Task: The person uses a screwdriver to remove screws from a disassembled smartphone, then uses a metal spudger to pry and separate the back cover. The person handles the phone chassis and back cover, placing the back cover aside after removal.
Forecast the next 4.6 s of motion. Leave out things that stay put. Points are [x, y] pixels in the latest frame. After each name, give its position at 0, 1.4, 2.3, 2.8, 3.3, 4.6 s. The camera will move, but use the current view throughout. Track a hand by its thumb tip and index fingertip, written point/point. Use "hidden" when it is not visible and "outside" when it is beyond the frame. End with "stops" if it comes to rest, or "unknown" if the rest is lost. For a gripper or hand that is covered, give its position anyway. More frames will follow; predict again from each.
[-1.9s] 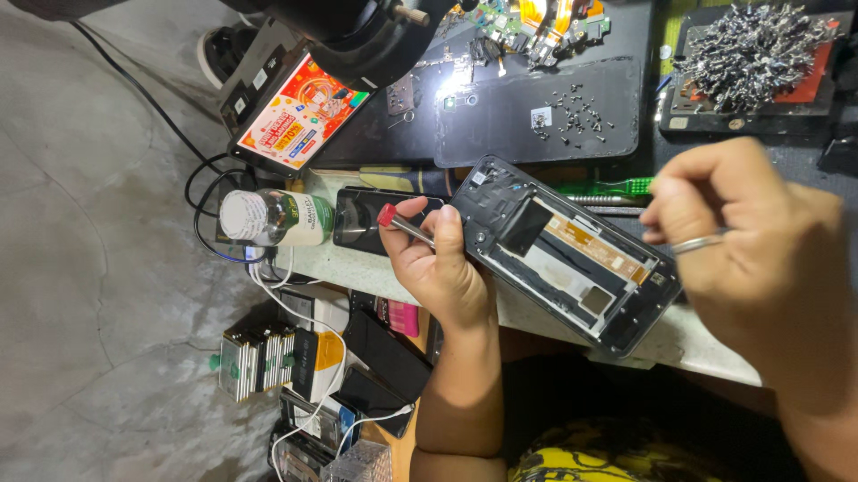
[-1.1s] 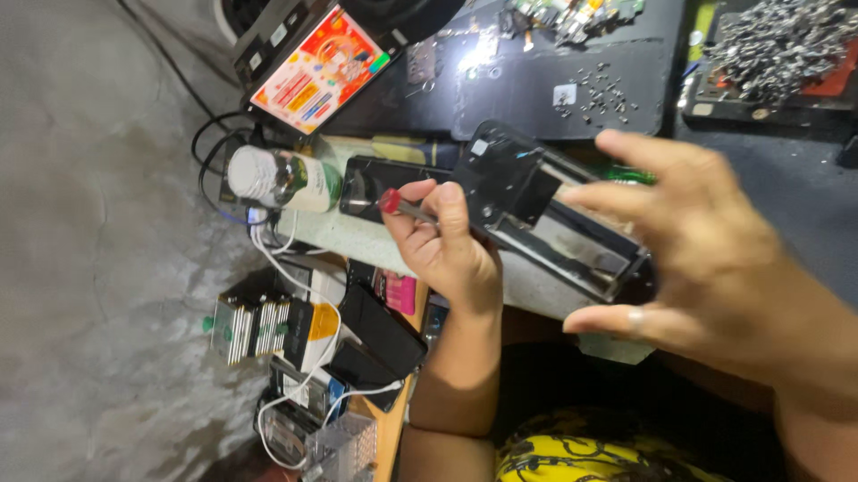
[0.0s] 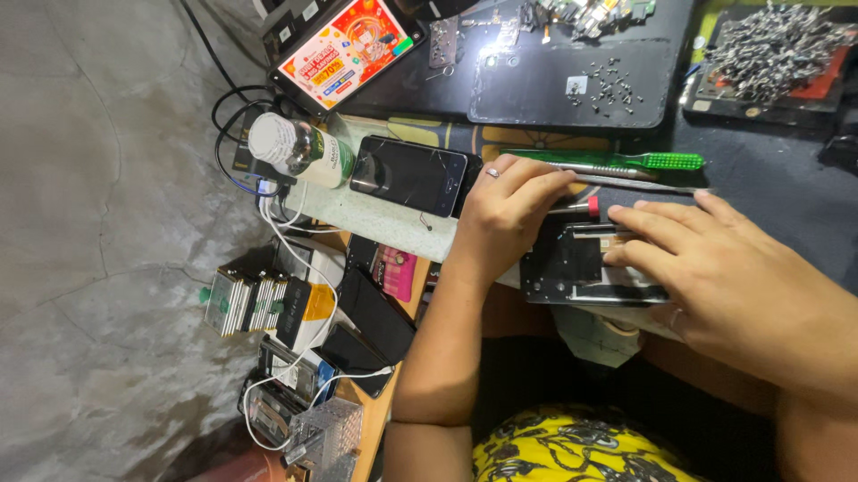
black disassembled smartphone chassis: [617, 265] [616, 269] [623, 272] [624, 271] [624, 271] [640, 258]
thin metal spudger: [630, 185] [443, 213] [509, 274] [530, 271] [529, 273] [620, 303]
left hand: [563, 188]/[569, 172] [477, 236]/[466, 206] [530, 280]/[528, 266] [550, 273]/[548, 262] [558, 273]/[551, 262] [642, 289]/[645, 277]
right hand: [648, 310]/[613, 249] [634, 315]/[633, 226] [647, 321]/[637, 229] [645, 320]/[639, 231] [645, 319]/[644, 231] [650, 304]/[704, 210]

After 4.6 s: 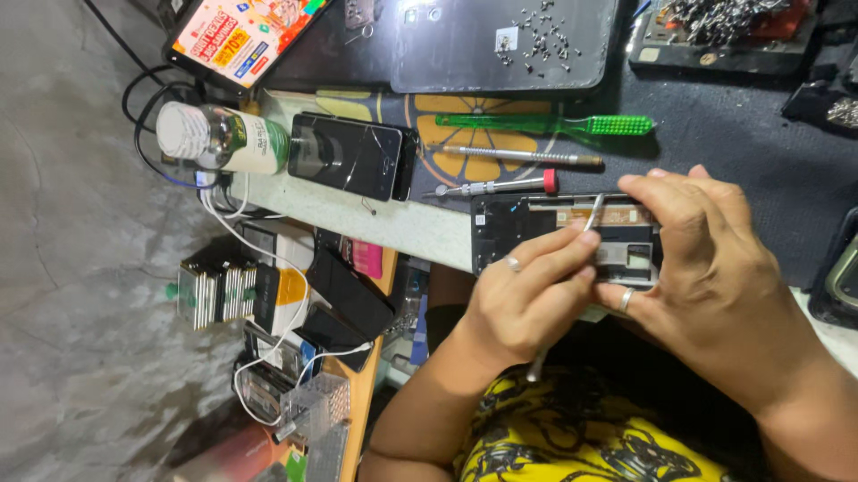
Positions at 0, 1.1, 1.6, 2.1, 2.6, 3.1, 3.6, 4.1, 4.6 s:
left hand: [586, 272]/[585, 261] [596, 264]/[584, 259] [600, 273]/[583, 261] [590, 266]/[575, 262] [608, 270]/[600, 266] [611, 278]/[604, 268] [613, 272]/[601, 270] [610, 270]/[594, 269] [609, 270]/[593, 267]
right hand: [598, 287]/[642, 182] [603, 288]/[646, 180] [613, 284]/[666, 170] [609, 286]/[658, 175] [623, 284]/[645, 174] [625, 287]/[649, 182] stops

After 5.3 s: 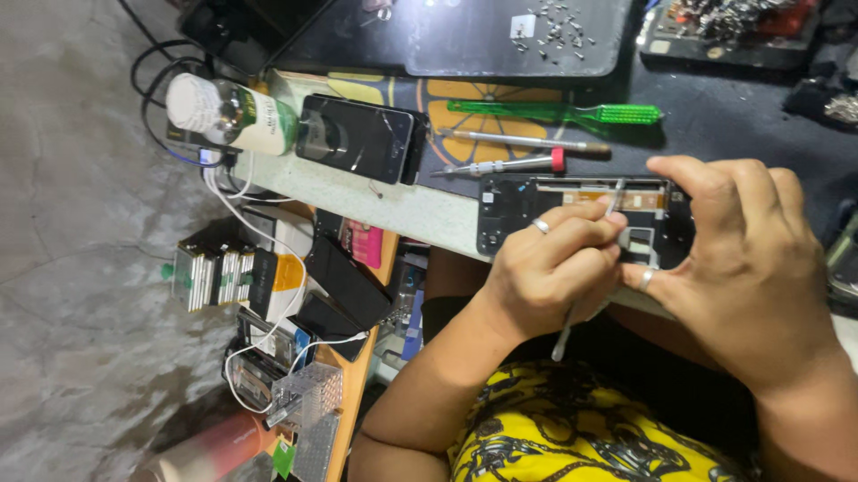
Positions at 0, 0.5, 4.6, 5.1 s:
thin metal spudger: [590, 269] [586, 267] [500, 148] [500, 148]
right hand: [633, 270]/[662, 165] [626, 268]/[652, 164] [651, 157]/[663, 161] [649, 151]/[663, 152]

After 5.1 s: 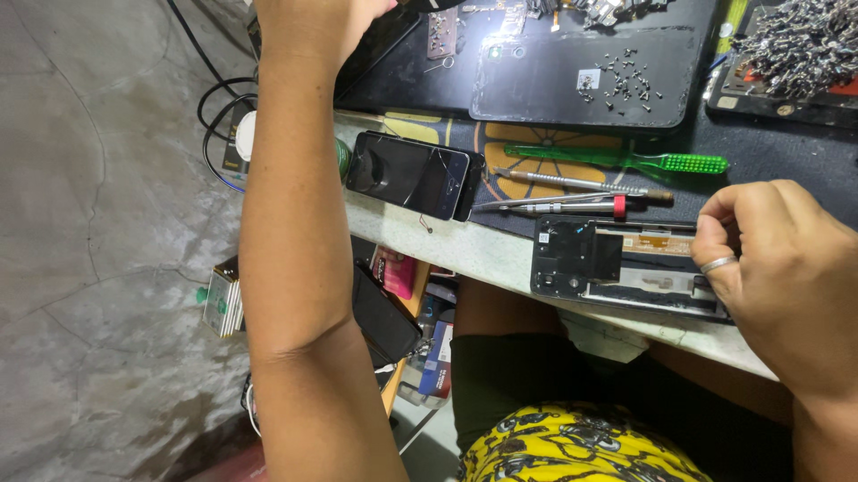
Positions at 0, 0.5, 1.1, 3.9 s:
right hand: [701, 212]/[714, 215] [735, 196]/[757, 202] [759, 189]/[744, 218] [439, 46]/[455, 38]

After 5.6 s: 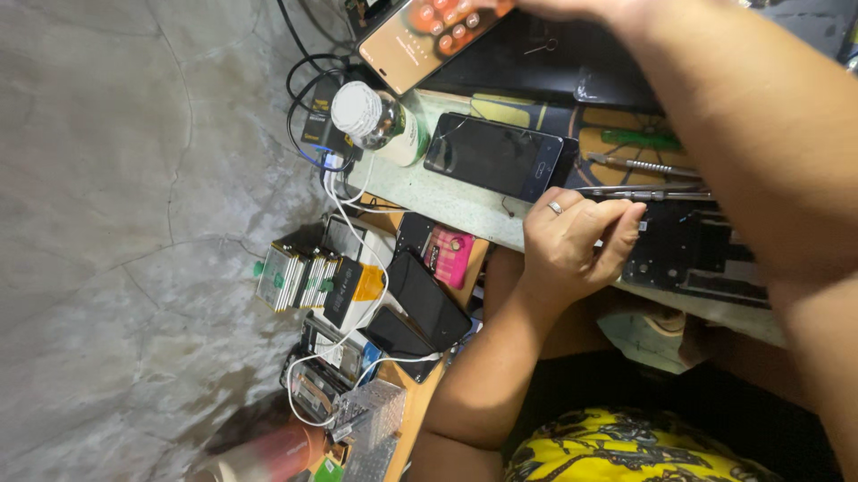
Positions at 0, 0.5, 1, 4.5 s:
left hand: [639, 206]/[627, 213] [636, 207]/[624, 211] [390, 37]/[376, 12] [378, 69]/[372, 47]

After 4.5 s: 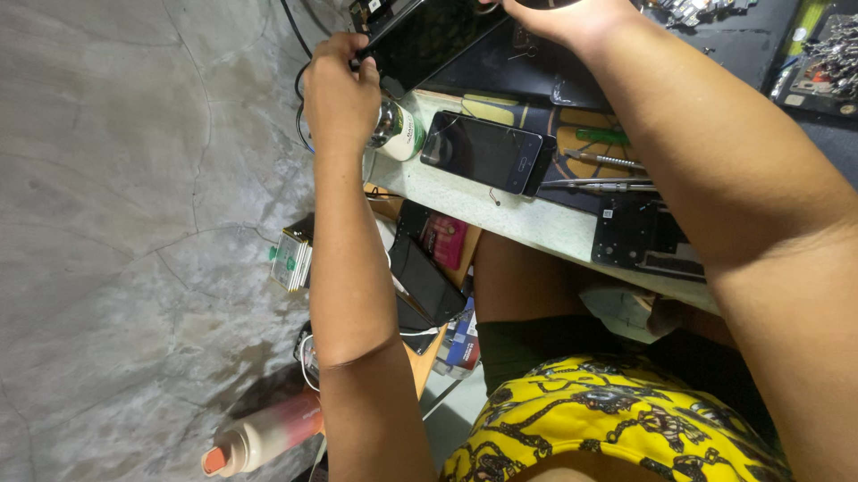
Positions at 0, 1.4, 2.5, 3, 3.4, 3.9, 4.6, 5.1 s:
black disassembled smartphone chassis: [681, 244] [681, 244] [681, 244] [681, 244] [703, 245] [711, 243] stops
left hand: [368, 61]/[361, 41] [366, 54]/[365, 35] [679, 275]/[678, 278] [591, 221]/[595, 212] [636, 224]/[644, 215] stops
right hand: [500, 12]/[495, 5] [501, 26]/[508, 21] [834, 257]/[793, 150] [730, 295]/[771, 241] [666, 284]/[737, 212] [759, 245]/[812, 206] [776, 314]/[834, 241] [743, 293]/[818, 247]

